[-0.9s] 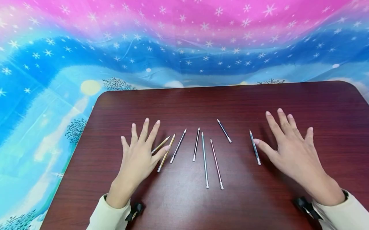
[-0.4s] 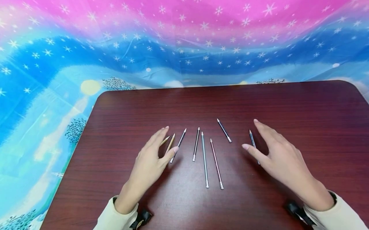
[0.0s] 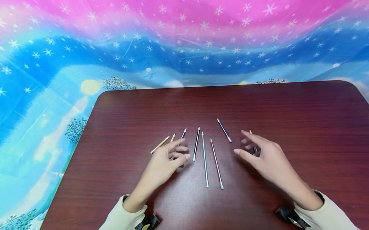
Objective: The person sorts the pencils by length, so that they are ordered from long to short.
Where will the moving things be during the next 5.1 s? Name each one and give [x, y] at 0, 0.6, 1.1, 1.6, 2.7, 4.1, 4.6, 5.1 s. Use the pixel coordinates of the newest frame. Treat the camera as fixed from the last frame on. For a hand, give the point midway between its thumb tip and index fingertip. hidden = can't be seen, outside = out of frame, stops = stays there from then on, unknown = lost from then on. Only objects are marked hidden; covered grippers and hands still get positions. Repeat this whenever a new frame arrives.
left hand: [189, 148] [202, 157] [205, 156] [207, 157] [206, 157] [205, 166] [204, 165] [203, 161]
right hand: [241, 140] [223, 152] [218, 154] [217, 157] [219, 157] [221, 158] stops

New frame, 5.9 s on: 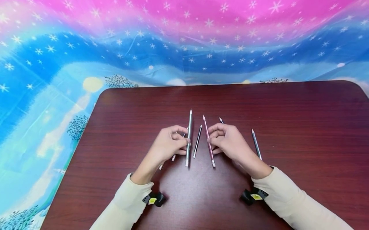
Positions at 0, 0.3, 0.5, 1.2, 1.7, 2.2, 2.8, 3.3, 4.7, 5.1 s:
teal pencil: [189, 138] [179, 127] [172, 120] [162, 106] [159, 104] stops
pink pencil: [209, 141] [202, 132] [196, 127] [181, 111] [174, 107] [173, 108] [171, 108] [169, 107] [165, 106] [164, 107]
left hand: [191, 138] [181, 128] [173, 120] [163, 105] [161, 102] stops
right hand: [209, 138] [203, 129] [197, 124] [182, 108] [175, 104] [173, 105] [172, 104] [170, 103] [165, 102] [164, 104]

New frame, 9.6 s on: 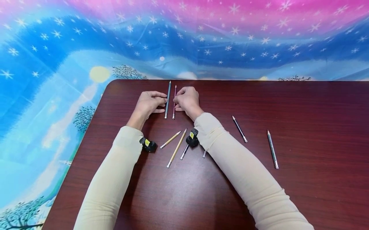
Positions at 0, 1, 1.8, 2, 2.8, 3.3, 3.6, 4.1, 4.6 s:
left hand: [168, 97] [166, 102] [175, 134] [176, 140] [180, 145] [180, 147] stops
right hand: [176, 98] [184, 100] [193, 126] [192, 133] [191, 142] [194, 142] [196, 141] [197, 140] [197, 138]

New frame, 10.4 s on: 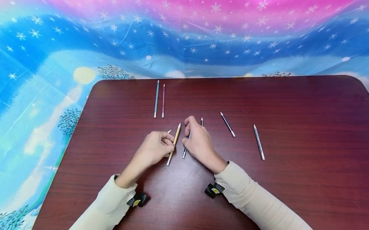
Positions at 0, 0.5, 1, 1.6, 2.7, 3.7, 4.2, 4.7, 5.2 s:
long yellow pencil: [174, 144] [174, 145] [174, 144] [174, 144] [174, 144] [176, 144] [177, 141] [175, 135] [173, 129]
left hand: [175, 147] [174, 147] [175, 147] [175, 147] [175, 147] [176, 147] [178, 145] [176, 136] [175, 131]

